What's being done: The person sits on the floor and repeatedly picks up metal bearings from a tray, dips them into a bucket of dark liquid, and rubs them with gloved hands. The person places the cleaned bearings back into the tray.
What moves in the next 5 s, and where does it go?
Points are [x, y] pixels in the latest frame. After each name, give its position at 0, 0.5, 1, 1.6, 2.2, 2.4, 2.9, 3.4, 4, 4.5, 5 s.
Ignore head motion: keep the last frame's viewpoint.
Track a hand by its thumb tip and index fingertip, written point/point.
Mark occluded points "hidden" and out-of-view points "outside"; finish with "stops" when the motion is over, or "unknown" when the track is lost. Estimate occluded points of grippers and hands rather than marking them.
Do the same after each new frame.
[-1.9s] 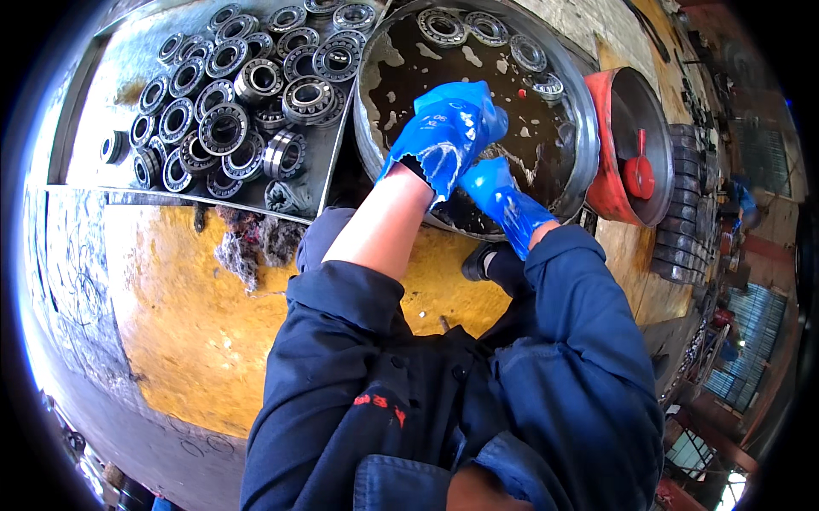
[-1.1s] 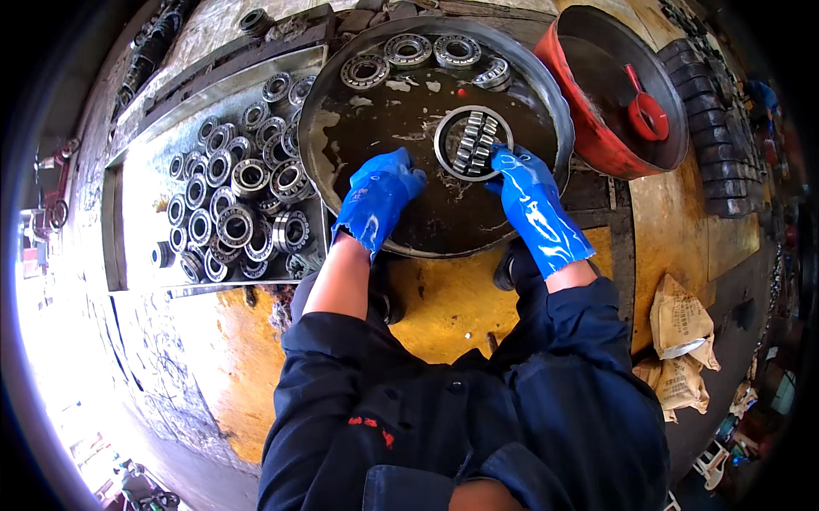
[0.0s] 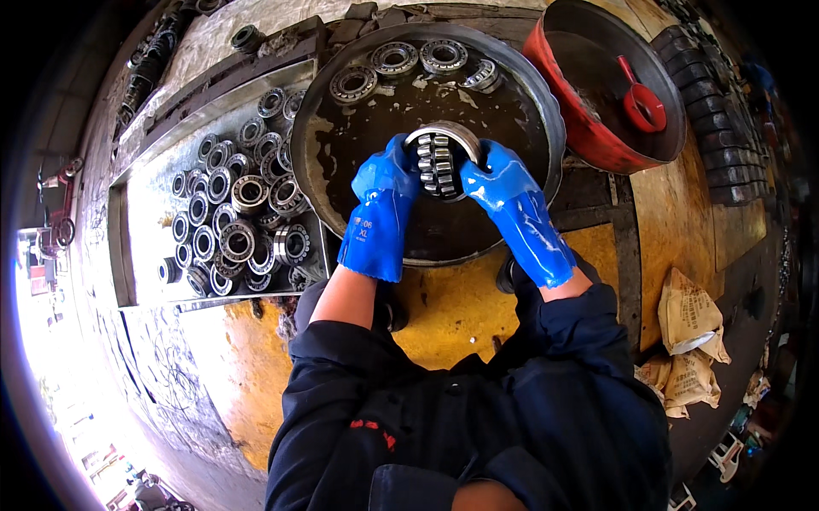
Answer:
steel roller bearing: [442, 161] [433, 167] [404, 162] [420, 174] [390, 155] [433, 141] [405, 148] [348, 197] [402, 191] [400, 192] [338, 226]
left hand: [416, 162]/[409, 140] [435, 167]/[437, 166] [429, 161]/[427, 157] [432, 180]/[438, 181] [407, 136]/[425, 157] [389, 134]/[409, 143] [391, 144]/[425, 153] [384, 139]/[430, 146] [416, 157]/[413, 148] [423, 155]/[427, 142] [428, 170]/[436, 152]
right hand: [462, 157]/[469, 148] [471, 160]/[467, 157] [472, 160]/[460, 150] [475, 150]/[478, 134] [486, 141]/[476, 142] [496, 149]/[475, 149] [488, 153]/[461, 156] [467, 153]/[458, 156] [485, 146]/[466, 160] [493, 142]/[470, 156] [465, 146]/[470, 154]

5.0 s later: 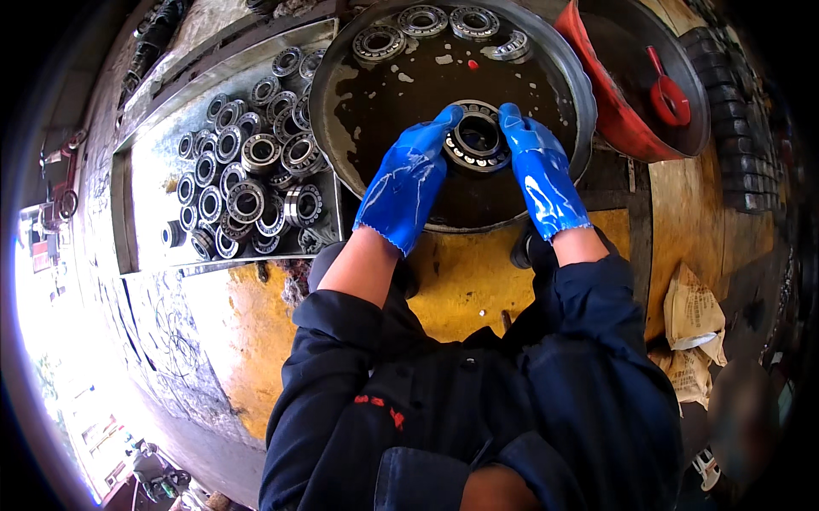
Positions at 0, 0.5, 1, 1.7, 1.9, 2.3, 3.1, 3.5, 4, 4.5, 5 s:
steel roller bearing: [477, 135] [493, 138] [472, 144] [193, 223] stops
left hand: [464, 132]/[471, 115] [468, 112]/[474, 119] [445, 148]/[459, 136] [275, 140]/[272, 123] [333, 109]/[341, 89] [304, 96]/[322, 79] [263, 110]/[277, 89] [260, 112]/[274, 88] [261, 117]/[276, 91] [266, 120]/[283, 93] [278, 123]/[295, 98]
right hand: [500, 113]/[501, 122] [509, 115]/[512, 134] [501, 122]/[497, 140] [490, 120]/[476, 126] [490, 126]/[480, 129] [472, 153]/[491, 141] [441, 132]/[437, 129] [407, 143]/[398, 135] [395, 153]/[389, 133] [385, 71]/[379, 56] [391, 74]/[382, 52]

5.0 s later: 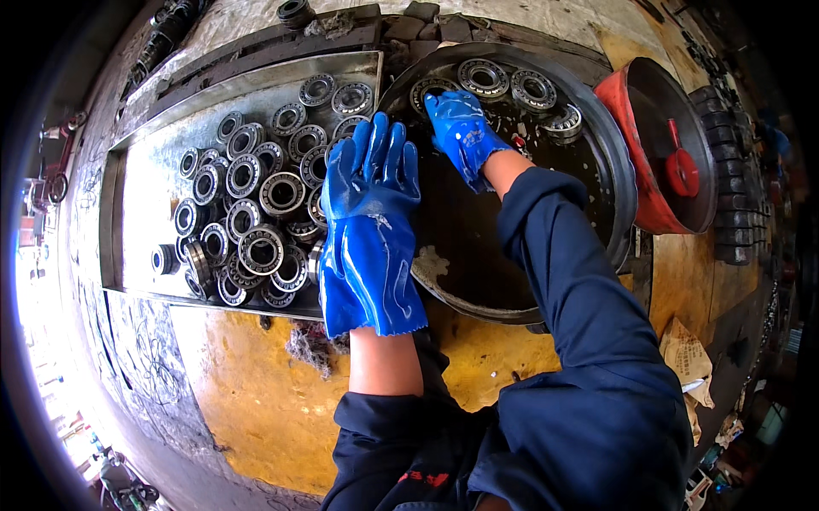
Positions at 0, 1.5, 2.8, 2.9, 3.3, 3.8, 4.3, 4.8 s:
steel roller bearing: [434, 97] [512, 280] [492, 247] stops
steel roller bearing: [482, 78] [482, 78] [482, 78] [482, 78] [482, 78] [482, 78] [482, 78] [492, 101]
steel roller bearing: [532, 89] [532, 89] [532, 87] [535, 88] [520, 107] hidden hidden hidden
left hand: [337, 179]/[359, 149] [346, 122]/[368, 104] [338, 174]/[363, 148] [335, 183]/[359, 157] [330, 185]/[353, 158] [322, 163]/[348, 136] [332, 183]/[359, 154] [335, 191]/[362, 163]
right hand: [440, 128]/[434, 101] [505, 260]/[514, 249] [520, 115]/[534, 82] [520, 118]/[532, 89] [516, 134]/[518, 117] [542, 185]/[543, 175] [510, 109]/[512, 98] [489, 121]/[493, 112]

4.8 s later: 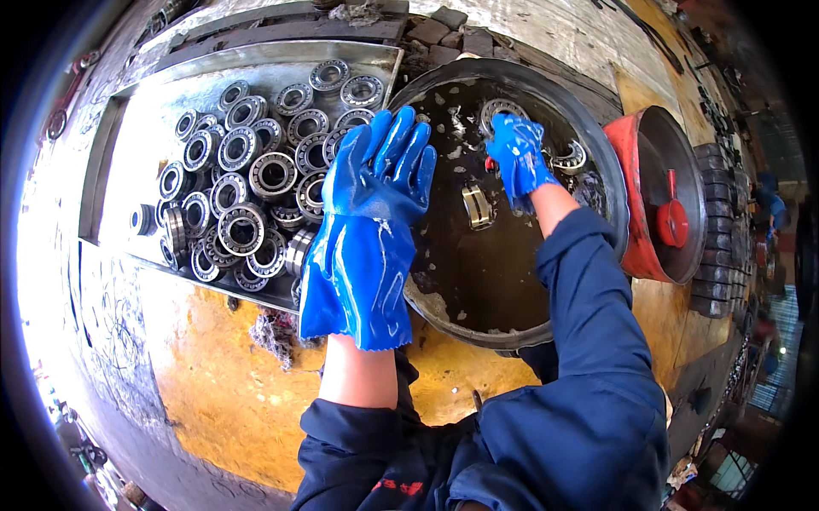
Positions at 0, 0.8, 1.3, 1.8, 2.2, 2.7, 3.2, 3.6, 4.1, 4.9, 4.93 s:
steel roller bearing: [477, 207] [485, 230] [490, 244] [494, 259] [496, 269] [499, 281] [506, 275] [507, 278] [508, 282] hidden hidden
left hand: [332, 182]/[365, 158] [336, 124]/[367, 107] [406, 136]/[427, 126] [478, 275]/[470, 256] [475, 269]/[466, 245] [471, 272]/[467, 255] [475, 266]/[469, 248] [475, 272]/[469, 254] [473, 273]/[469, 250] [481, 268]/[476, 245] [481, 267]/[476, 243]
right hand: [495, 140]/[501, 131] [467, 205]/[483, 199] [482, 244]/[492, 222] [499, 280]/[506, 270] [503, 257]/[504, 255] [507, 250]/[510, 243] [504, 242]/[494, 244] [511, 251]/[505, 249] [509, 253]/[504, 253] [513, 245]/[517, 242] [513, 245]/[517, 242]

